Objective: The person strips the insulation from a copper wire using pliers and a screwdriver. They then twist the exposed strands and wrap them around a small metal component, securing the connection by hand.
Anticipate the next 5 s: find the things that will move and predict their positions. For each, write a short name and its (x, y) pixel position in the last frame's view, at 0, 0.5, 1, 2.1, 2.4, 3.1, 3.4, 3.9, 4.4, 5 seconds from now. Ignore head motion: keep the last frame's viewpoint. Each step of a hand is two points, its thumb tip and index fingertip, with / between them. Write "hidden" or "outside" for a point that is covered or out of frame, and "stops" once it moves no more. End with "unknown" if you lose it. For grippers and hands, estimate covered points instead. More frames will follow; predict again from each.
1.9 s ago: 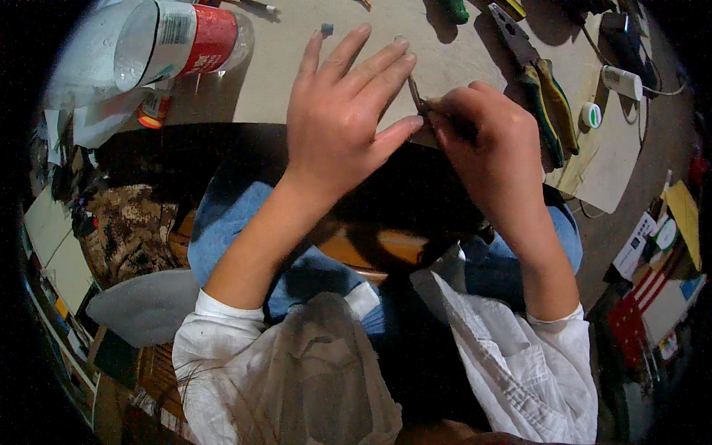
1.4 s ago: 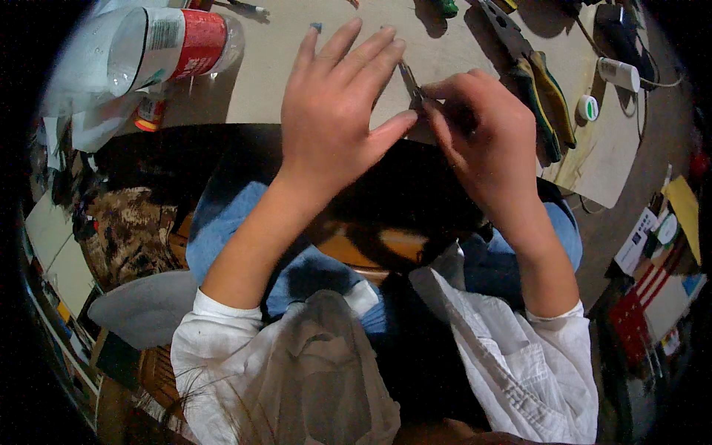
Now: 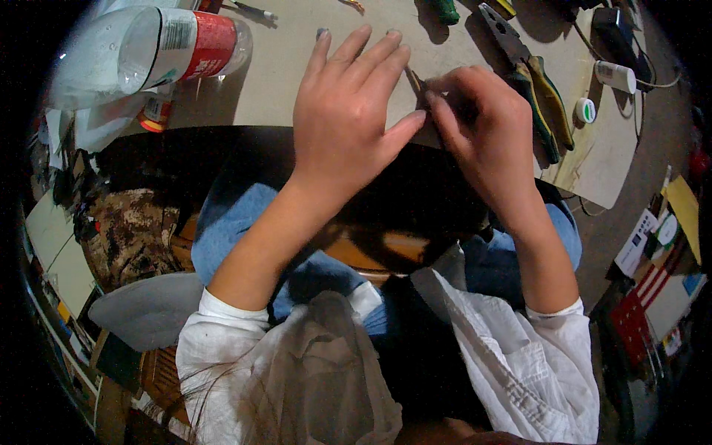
short insulated copper wire with metal terminal: (424, 100) (423, 98) (422, 98) (420, 104) (418, 108) (415, 90) (399, 49) (402, 36) (406, 38) (409, 45)
left hand: (411, 113)/(405, 54) (404, 111)/(410, 49) (410, 113)/(406, 54) (400, 113)/(413, 53) (396, 85)/(399, 60) (393, 67)/(375, 46) (379, 36)/(367, 15) (386, 32)/(379, 17) (387, 33)/(382, 20) (386, 35)/(382, 24)
right hand: (432, 99)/(440, 90) (431, 98)/(438, 86) (432, 99)/(438, 87) (437, 109)/(438, 95) (436, 111)/(438, 104) (431, 107)/(435, 94) (419, 51)/(418, 44) (415, 39)/(417, 36) (424, 48)/(422, 43) (433, 59)/(431, 51)

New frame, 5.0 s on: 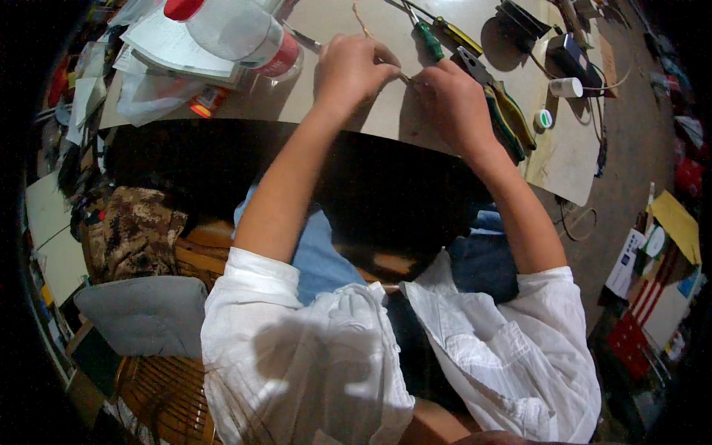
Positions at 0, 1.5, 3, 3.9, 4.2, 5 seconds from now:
short insulated copper wire with metal terminal: (407, 79) (405, 80) (401, 66) (422, 123) (419, 118) (418, 116)
left hand: (391, 71)/(388, 64) (392, 74)/(385, 65) (359, 57)/(363, 47) (389, 73)/(402, 70) (381, 70)/(398, 68) (374, 62)/(395, 57)
right hand: (424, 89)/(423, 83) (417, 88)/(417, 83) (412, 85)/(401, 82) (418, 99)/(410, 106) (421, 91)/(403, 103) (421, 97)/(395, 102)

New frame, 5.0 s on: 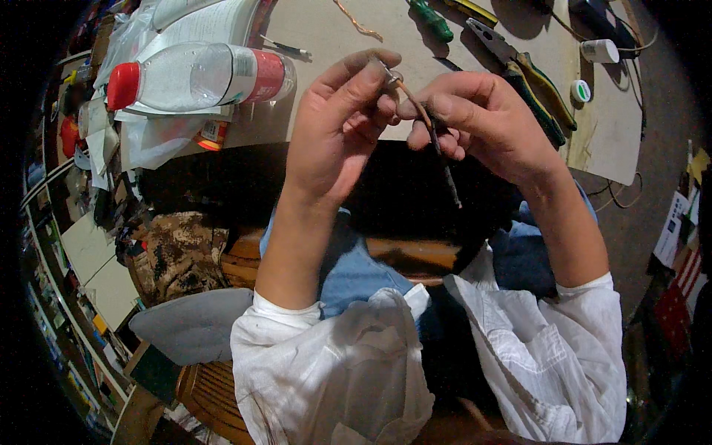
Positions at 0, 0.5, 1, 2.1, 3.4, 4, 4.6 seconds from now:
short insulated copper wire with metal terminal: (429, 125) (415, 113) (434, 115) (397, 70) (425, 85) (418, 85) (410, 84)
small dark utility blade: (447, 65) (447, 65) (447, 65) (447, 65) (444, 75) (418, 74) (398, 77)
left hand: (362, 69)/(389, 54) (353, 66)/(375, 51) (357, 70)/(374, 51) (340, 58)/(337, 55) (387, 82)/(385, 71) (389, 84)/(386, 72) (385, 83)/(384, 66)
right hand: (427, 103)/(399, 110) (422, 112)/(405, 122) (430, 81)/(411, 113) (466, 72)/(469, 60) (460, 84)/(462, 69) (439, 86)/(445, 74) (428, 92)/(424, 77)

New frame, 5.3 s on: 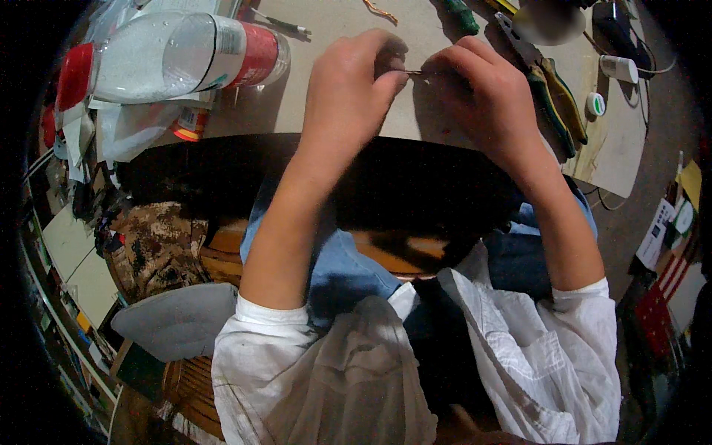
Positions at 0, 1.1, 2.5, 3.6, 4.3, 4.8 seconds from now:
right hand: (437, 81)/(435, 68) (445, 72)/(432, 60) (427, 67)/(424, 66) (436, 73)/(436, 73) (444, 77)/(438, 76) (448, 85)/(445, 80)

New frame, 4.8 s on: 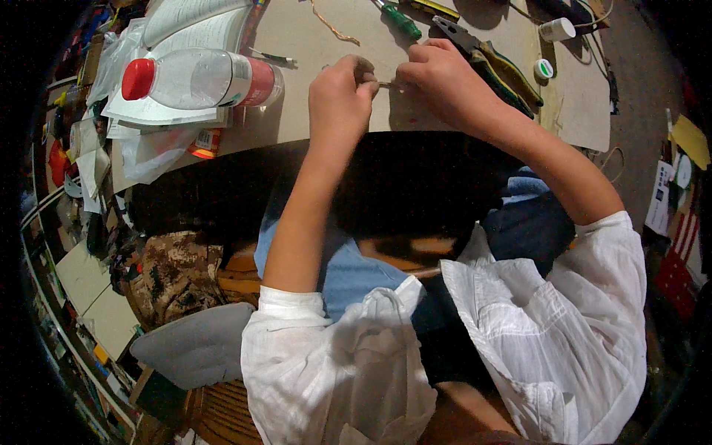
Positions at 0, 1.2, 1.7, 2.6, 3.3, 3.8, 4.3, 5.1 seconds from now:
short insulated copper wire with metal terminal: (388, 86) (401, 89) (400, 88) (400, 88) (400, 86) (402, 88) (404, 87) (414, 86)
left hand: (371, 83)/(366, 71) (383, 88)/(378, 67) (384, 87)/(380, 68) (384, 87)/(380, 71) (386, 86)/(380, 70) (386, 87)/(380, 73) (384, 86)/(377, 71) (372, 83)/(368, 66)
right hand: (411, 86)/(408, 83) (419, 100)/(415, 85) (419, 95)/(414, 83) (419, 94)/(414, 82) (422, 89)/(418, 83) (427, 90)/(420, 82) (427, 89)/(425, 82) (446, 93)/(441, 80)

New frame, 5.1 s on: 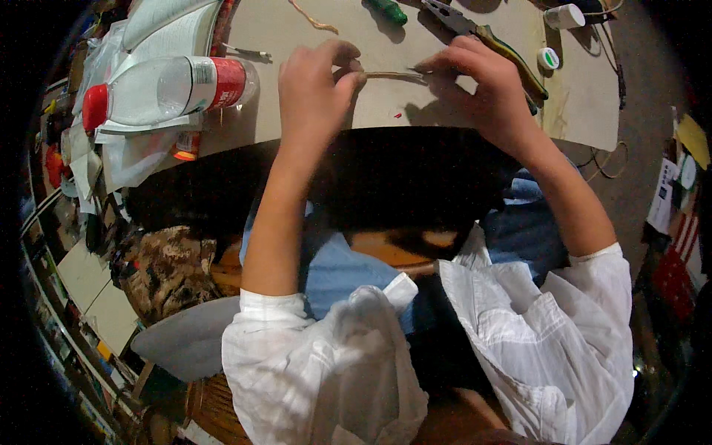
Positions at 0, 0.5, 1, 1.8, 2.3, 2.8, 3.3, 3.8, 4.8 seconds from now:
small dark utility blade: (417, 69) (396, 76) (394, 74) (395, 71) stops
left hand: (356, 73)/(351, 55) (377, 75)/(371, 56) (379, 75)/(372, 52) (377, 71)/(372, 54) (374, 65)/(372, 40) stops
right hand: (436, 83)/(430, 69) (416, 92)/(411, 75) (417, 84)/(411, 71) (415, 77)/(407, 65) (410, 74)/(403, 62) stops

